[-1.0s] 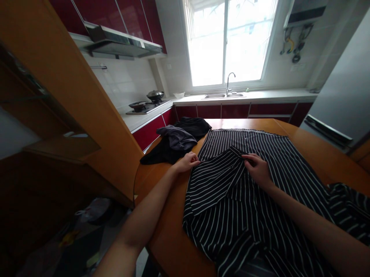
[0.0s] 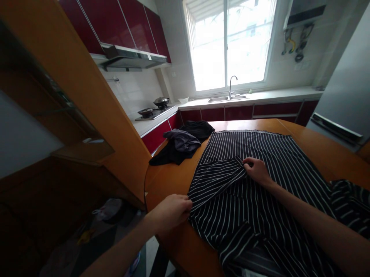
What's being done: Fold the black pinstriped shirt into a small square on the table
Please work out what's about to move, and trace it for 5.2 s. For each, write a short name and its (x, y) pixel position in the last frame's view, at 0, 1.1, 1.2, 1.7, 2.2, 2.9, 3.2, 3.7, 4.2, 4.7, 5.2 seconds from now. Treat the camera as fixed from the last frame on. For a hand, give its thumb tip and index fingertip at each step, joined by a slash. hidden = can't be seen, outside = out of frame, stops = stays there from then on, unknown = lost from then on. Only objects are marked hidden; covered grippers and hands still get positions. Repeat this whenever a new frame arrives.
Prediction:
left hand: (188, 213)/(187, 215) (214, 189)/(221, 178) (213, 194)/(219, 180) (213, 194)/(219, 181) (212, 202)/(219, 187) (209, 172)/(210, 162) (205, 159)/(203, 163) (202, 162)/(199, 166) (224, 181)/(228, 170) (218, 169)/(220, 161) (217, 168)/(219, 160)
right hand: (246, 164)/(242, 164) (247, 164)/(245, 158) (246, 160)/(244, 155) (216, 276)/(220, 258) (212, 261)/(219, 258) (237, 171)/(236, 161) (237, 170)/(236, 161) (240, 169)/(237, 160) (236, 169)/(231, 160) (251, 159)/(248, 160) (248, 162)/(245, 160)

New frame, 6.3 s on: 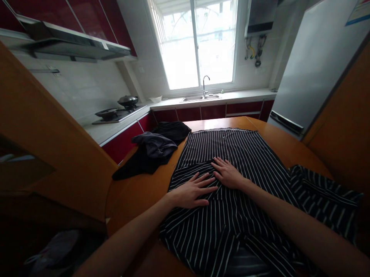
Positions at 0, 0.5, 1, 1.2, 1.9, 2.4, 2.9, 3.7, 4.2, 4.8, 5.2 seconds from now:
black pinstriped shirt: (232, 189) (230, 190) (230, 188) (230, 188) (230, 188) (232, 187) (231, 185) (232, 186) (229, 182) (232, 180) (229, 180)
left hand: (209, 205)/(220, 189) (201, 182)/(204, 171) (196, 175)/(198, 166) (196, 175)/(197, 164) (210, 197)/(212, 176) (203, 220)/(210, 193) (184, 193)/(188, 177) (220, 187)/(223, 174) (220, 191)/(227, 179) stops

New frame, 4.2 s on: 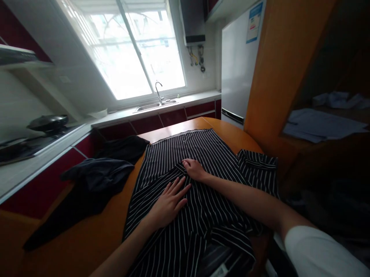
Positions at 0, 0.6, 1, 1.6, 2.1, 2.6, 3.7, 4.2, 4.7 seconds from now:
black pinstriped shirt: (194, 187) (196, 184) (196, 184) (192, 189) (189, 188) (192, 186) (193, 185) (194, 192) (194, 200)
left hand: (186, 200)/(190, 185) (186, 199)/(190, 184) (187, 199)/(191, 184) (184, 192)/(187, 177) (180, 183)/(186, 180) (185, 174)/(190, 173) (197, 196)/(203, 181) outside outside
right hand: (183, 162)/(179, 164) (239, 154)/(239, 154) (266, 168)/(260, 163) (219, 140)/(221, 144) (218, 154)/(215, 155) (229, 159)/(224, 153) (236, 185)/(226, 176) (254, 250)/(243, 250) outside/(256, 275)

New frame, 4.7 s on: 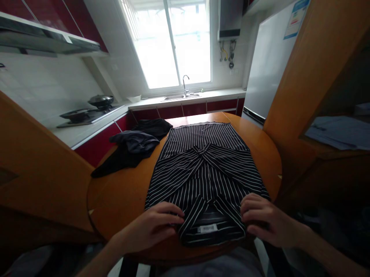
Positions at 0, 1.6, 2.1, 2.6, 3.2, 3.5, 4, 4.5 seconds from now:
black pinstriped shirt: (206, 167) (206, 166) (205, 161) (204, 157) (202, 154) (203, 157) (204, 157) (202, 160)
left hand: (175, 229)/(185, 224) (170, 130)/(169, 129) (174, 124)/(171, 121) (193, 125)/(193, 122) (198, 201)/(208, 178) (198, 213)/(206, 186) (191, 238)/(198, 199) (171, 210)/(176, 190)

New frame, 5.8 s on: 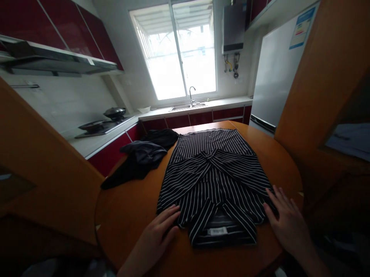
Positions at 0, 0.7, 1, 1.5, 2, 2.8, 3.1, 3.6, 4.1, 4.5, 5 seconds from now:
black pinstriped shirt: (213, 172) (212, 172) (212, 170) (212, 171) (211, 170) (211, 169) (211, 168) (212, 166) stops
left hand: (176, 227)/(183, 214) (212, 258)/(224, 215) (215, 257)/(226, 217) (214, 260)/(222, 213) (201, 262)/(218, 218) (198, 225)/(212, 214) (197, 205)/(200, 199) (194, 196)/(197, 191) (195, 193)/(199, 190) (209, 218)/(215, 198) (193, 200)/(195, 190)
right hand: (267, 204)/(267, 190) (267, 206)/(268, 190) (269, 205)/(270, 190) (232, 229)/(224, 205) (247, 244)/(233, 216) (257, 231)/(236, 215) (244, 200)/(237, 192) (241, 192)/(240, 186) (240, 186)/(237, 180) (231, 202)/(224, 190) (261, 198)/(261, 193)

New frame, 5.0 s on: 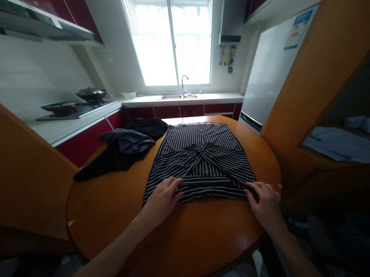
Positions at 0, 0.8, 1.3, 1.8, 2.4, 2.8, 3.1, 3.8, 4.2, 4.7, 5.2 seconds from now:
left hand: (182, 193)/(184, 183) (159, 201)/(155, 206) (207, 209)/(212, 186) (206, 213)/(214, 191) (208, 223)/(217, 196) (206, 208)/(210, 186) unknown
right hand: (247, 190)/(246, 185) (250, 189)/(254, 194) (204, 208)/(203, 184) (221, 207)/(219, 184) (212, 210)/(208, 187) (213, 208)/(210, 186) (222, 205)/(218, 182) stops

